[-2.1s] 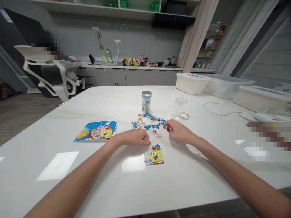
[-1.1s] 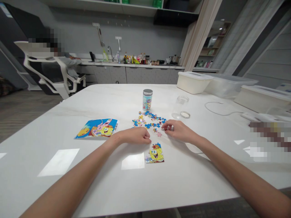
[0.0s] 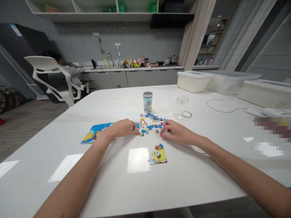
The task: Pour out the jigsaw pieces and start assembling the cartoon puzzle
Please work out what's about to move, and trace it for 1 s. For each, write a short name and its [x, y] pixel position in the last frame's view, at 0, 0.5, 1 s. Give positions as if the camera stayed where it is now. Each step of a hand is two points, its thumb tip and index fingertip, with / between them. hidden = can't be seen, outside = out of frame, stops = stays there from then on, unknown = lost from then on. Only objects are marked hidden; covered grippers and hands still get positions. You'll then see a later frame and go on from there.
left hand: [140, 133]/[132, 133] [141, 133]/[140, 132] [141, 135]/[140, 134]
right hand: [163, 135]/[161, 135] [167, 130]/[162, 133] [165, 130]/[158, 131]

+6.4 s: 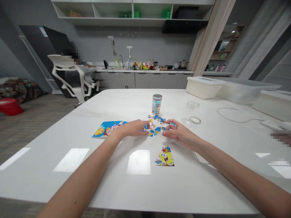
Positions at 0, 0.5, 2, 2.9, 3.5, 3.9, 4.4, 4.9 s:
blue jigsaw piece: [158, 129] [158, 129] [158, 129] [158, 129] [160, 130] [165, 128] stops
left hand: [148, 133]/[149, 129] [123, 126]/[120, 122] [133, 120]/[127, 123] [153, 133]/[153, 126] [153, 133]/[153, 129] [153, 133]/[152, 130] stops
right hand: [163, 132]/[166, 123] [165, 132]/[169, 127] [181, 118]/[180, 121] [169, 132]/[164, 130] [165, 136]/[159, 135] [167, 133]/[162, 135] [174, 127]/[169, 127] [178, 127]/[176, 125]

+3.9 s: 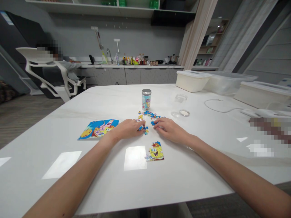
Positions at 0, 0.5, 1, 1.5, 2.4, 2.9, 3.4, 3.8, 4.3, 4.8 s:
left hand: [143, 129]/[143, 126] [143, 128]/[143, 127] [143, 130]/[142, 128] [143, 129]/[142, 127] [135, 126]/[135, 122] [135, 127]/[134, 124] [137, 131]/[135, 129] stops
right hand: [158, 128]/[153, 131] [164, 122]/[160, 122] [169, 121]/[166, 120] [167, 123]/[167, 123] [170, 121]/[166, 119] [167, 123]/[164, 122] [164, 129]/[160, 124] [169, 128]/[161, 123] [166, 131]/[161, 127] [165, 130]/[161, 129]

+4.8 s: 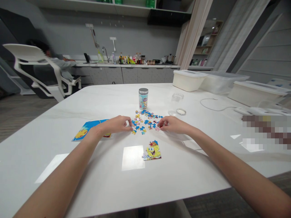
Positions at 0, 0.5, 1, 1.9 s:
right hand: [162, 129]/[158, 128] [160, 131]/[157, 129] [158, 126]/[156, 122] [156, 123]/[157, 121]

